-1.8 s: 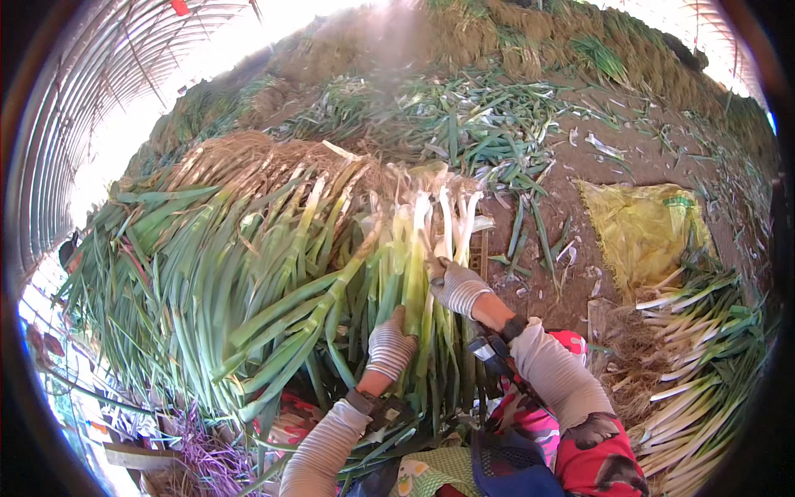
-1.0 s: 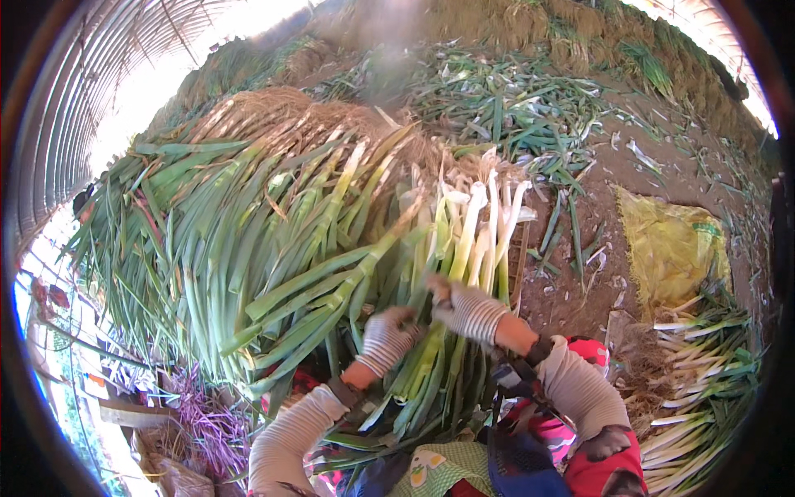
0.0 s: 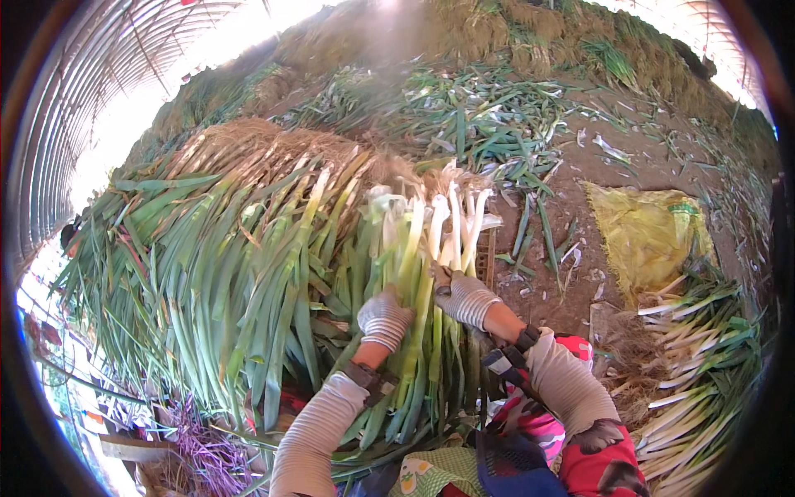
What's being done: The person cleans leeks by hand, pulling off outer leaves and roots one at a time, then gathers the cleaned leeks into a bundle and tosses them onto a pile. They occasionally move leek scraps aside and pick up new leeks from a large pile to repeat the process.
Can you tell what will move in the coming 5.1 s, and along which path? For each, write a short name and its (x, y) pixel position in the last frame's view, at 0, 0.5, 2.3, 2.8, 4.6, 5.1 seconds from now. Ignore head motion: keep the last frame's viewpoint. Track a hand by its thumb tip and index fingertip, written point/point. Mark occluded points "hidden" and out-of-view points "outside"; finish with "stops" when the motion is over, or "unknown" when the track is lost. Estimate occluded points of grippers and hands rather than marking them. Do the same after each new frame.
small knife: (437, 270) (444, 237) (402, 312) (392, 284) (385, 294) (362, 287)
leek with spreading leaves: (400, 292) (417, 287) (395, 288) (395, 288) hidden hidden
leek: (298, 246) (298, 246) (366, 295) (361, 283) hidden hidden
thick leek: hidden hidden hidden hidden (289, 229) (334, 268)
left hand: (411, 309)/(392, 295) (418, 322)/(398, 302) (372, 305)/(354, 281) (378, 300)/(358, 279) (301, 244)/(276, 228) (345, 288)/(322, 266)
right hand: (438, 293)/(453, 268) (446, 258)/(452, 246) (414, 332)/(424, 309) (402, 300)/(408, 288) (401, 318)/(411, 303) (375, 302)/(387, 284)

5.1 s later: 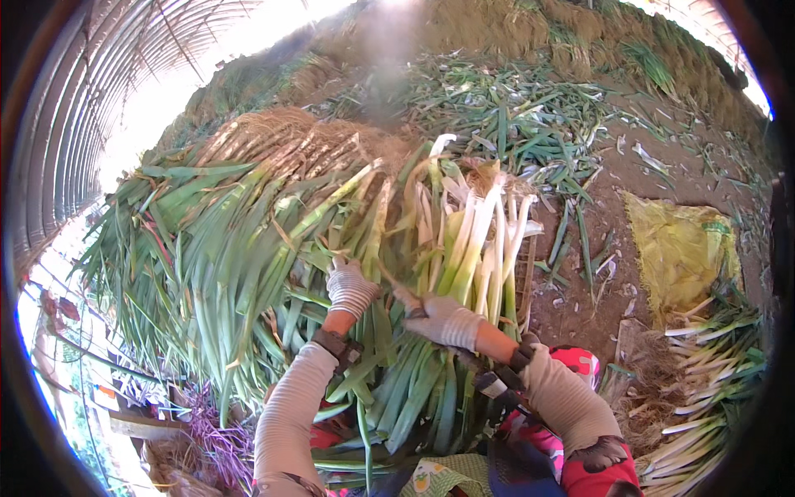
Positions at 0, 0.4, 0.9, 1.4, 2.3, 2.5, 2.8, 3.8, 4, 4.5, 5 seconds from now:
small knife: (397, 290) (421, 281) (467, 276) (475, 274) (466, 256) (459, 273) (451, 287) (432, 288) (444, 282) (445, 290) (438, 279)
thick leek: (369, 267) (386, 281) (437, 289) (451, 290) (428, 310) (416, 296) (424, 299) (421, 282) stops
long slender leek: hidden hidden hidden hidden hidden hidden hidden (377, 277) (395, 279) (409, 290) (399, 295)
left hand: (378, 287)/(356, 263) (398, 294)/(376, 272) (441, 316)/(419, 288) (452, 323)/(431, 292) (426, 348)/(411, 315) (426, 327)/(410, 295) (416, 314)/(408, 292) (383, 282)/(370, 274) (398, 283)/(383, 278) (412, 284)/(412, 281) (400, 294)/(401, 287)
right hand: (410, 307)/(424, 288) (421, 304)/(425, 286) (471, 309)/(487, 280) (478, 307)/(502, 284) (467, 281)/(480, 270) (472, 290)/(477, 265) (459, 306)/(474, 295) (440, 318)/(457, 302) (444, 322)/(453, 304) (447, 325)/(458, 303) (444, 311)/(459, 292)

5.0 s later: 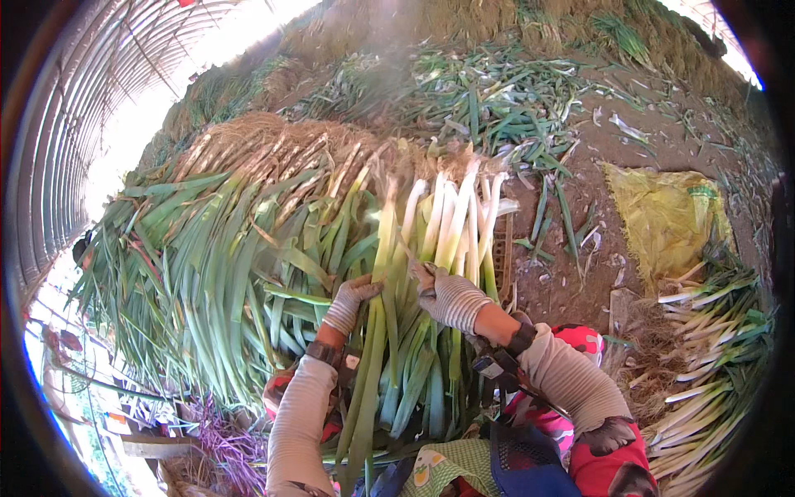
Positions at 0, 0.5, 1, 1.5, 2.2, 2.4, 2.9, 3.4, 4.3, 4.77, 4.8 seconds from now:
small knife: (415, 265) (435, 251) (439, 252) (446, 227) (440, 240) (447, 232) (434, 271) (427, 252) (363, 281) (364, 283) (359, 290)
long slender leek: (378, 283) (409, 304) (406, 307) (398, 306) (408, 307) (393, 305) (383, 302) (378, 315) stops
leek with bent leaves: hidden hidden hidden hidden hidden hidden hidden (289, 225) (328, 294) (333, 286) (334, 284)
left hand: (380, 283)/(382, 277) (412, 326)/(412, 312) (411, 328)/(406, 301) (400, 323)/(390, 292) (409, 325)/(399, 291) (404, 320)/(397, 290) (394, 306)/(391, 292) (318, 233)/(296, 216) (342, 354)/(330, 344) (342, 299)/(324, 290) (345, 298)/(326, 289)
right hand: (423, 295)/(438, 275) (442, 280)/(449, 250) (442, 280)/(461, 252) (446, 251)/(454, 234) (443, 260)/(463, 255) (449, 265)/(467, 247) (442, 310)/(459, 288) (421, 314)/(435, 297) (380, 312)/(393, 301) (380, 310)/(390, 285) (378, 313)/(385, 290)

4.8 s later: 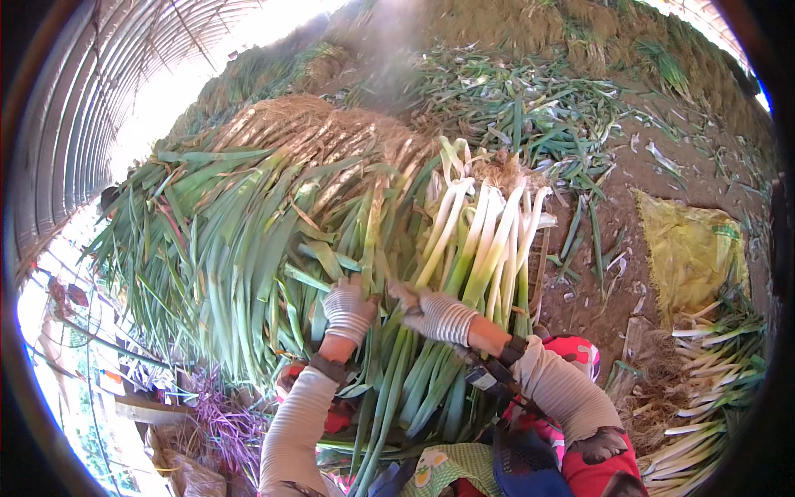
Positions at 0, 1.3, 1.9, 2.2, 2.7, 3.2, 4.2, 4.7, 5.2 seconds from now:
small knife: (394, 285) (475, 350) (496, 286) (479, 261) (464, 320) (461, 343) (467, 291) (480, 237) (483, 246)
leek with bent leaves: (366, 276) (416, 325) (419, 322) (414, 312) (409, 295) (430, 315) (433, 306) (445, 292) (437, 277)
left hand: (376, 291)/(358, 280) (459, 324)/(443, 298) (466, 320)/(450, 302) (462, 325)/(446, 307) (435, 300)/(429, 281) (445, 310)/(432, 285) (453, 317)/(439, 287) (454, 325)/(439, 290) (443, 308)/(428, 276)
right hand: (410, 310)/(418, 288) (476, 381)/(498, 362) (487, 310)/(510, 295) (477, 285)/(499, 260) (465, 349)/(490, 327) (460, 374)/(486, 355) (468, 324)/(491, 300) (478, 258)/(488, 252) (487, 268)/(502, 241)

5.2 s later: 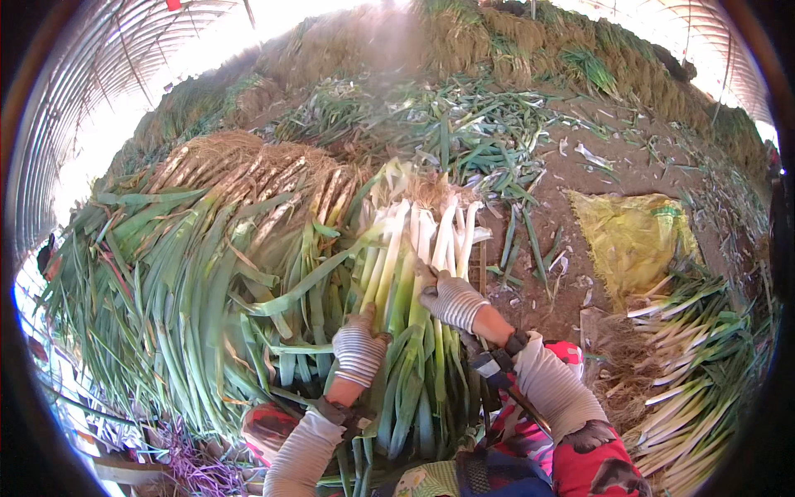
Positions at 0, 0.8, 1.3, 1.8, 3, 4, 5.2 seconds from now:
small knife: (420, 267) (385, 295) (363, 317) (347, 326) (352, 282) (431, 263) (422, 275)
leek: hidden (307, 240) (332, 293) (325, 296) (341, 302) (382, 309) (387, 281)
left hand: (390, 333)/(370, 303) (317, 256)/(292, 238) (342, 309)/(337, 301) (326, 309)/(323, 302) (328, 304)/(317, 297) (383, 327)/(364, 298) (385, 305)/(370, 269)
right hand: (427, 288)/(439, 260) (394, 315)/(407, 294) (378, 340)/(391, 328) (370, 352)/(378, 326) (364, 310)/(367, 287) (435, 290)/(452, 264) (424, 296)/(433, 273)

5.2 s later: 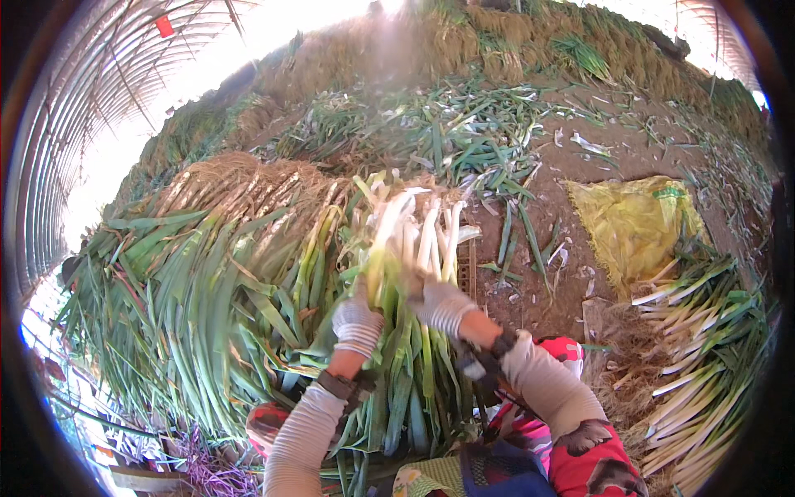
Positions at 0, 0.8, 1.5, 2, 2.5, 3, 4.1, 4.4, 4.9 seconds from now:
small knife: (407, 276) (397, 264) (388, 270) (377, 285) (432, 265) (432, 259) (421, 258) (402, 285) (381, 308)
leek: (373, 283) (398, 325) (396, 328) (396, 328) hidden hidden hidden hidden hidden
leek: hidden hidden (301, 252) (331, 294) (390, 285) (393, 290) (390, 324) (405, 297) (405, 297)
left hand: (376, 307)/(361, 274) (408, 366)/(396, 330) (311, 279)/(303, 261) (338, 307)/(331, 293) (392, 299)/(382, 271) (391, 312)/(386, 283) (383, 356)/(375, 357) (334, 291)/(325, 288) (323, 273)/(308, 256)
right hand: (409, 296)/(419, 274) (405, 284)/(412, 275) (388, 309)/(405, 290) (382, 320)/(396, 295) (432, 286)/(454, 272) (433, 282)/(449, 266) (418, 280)/(432, 260) (401, 318)/(420, 301) (386, 332)/(402, 312)

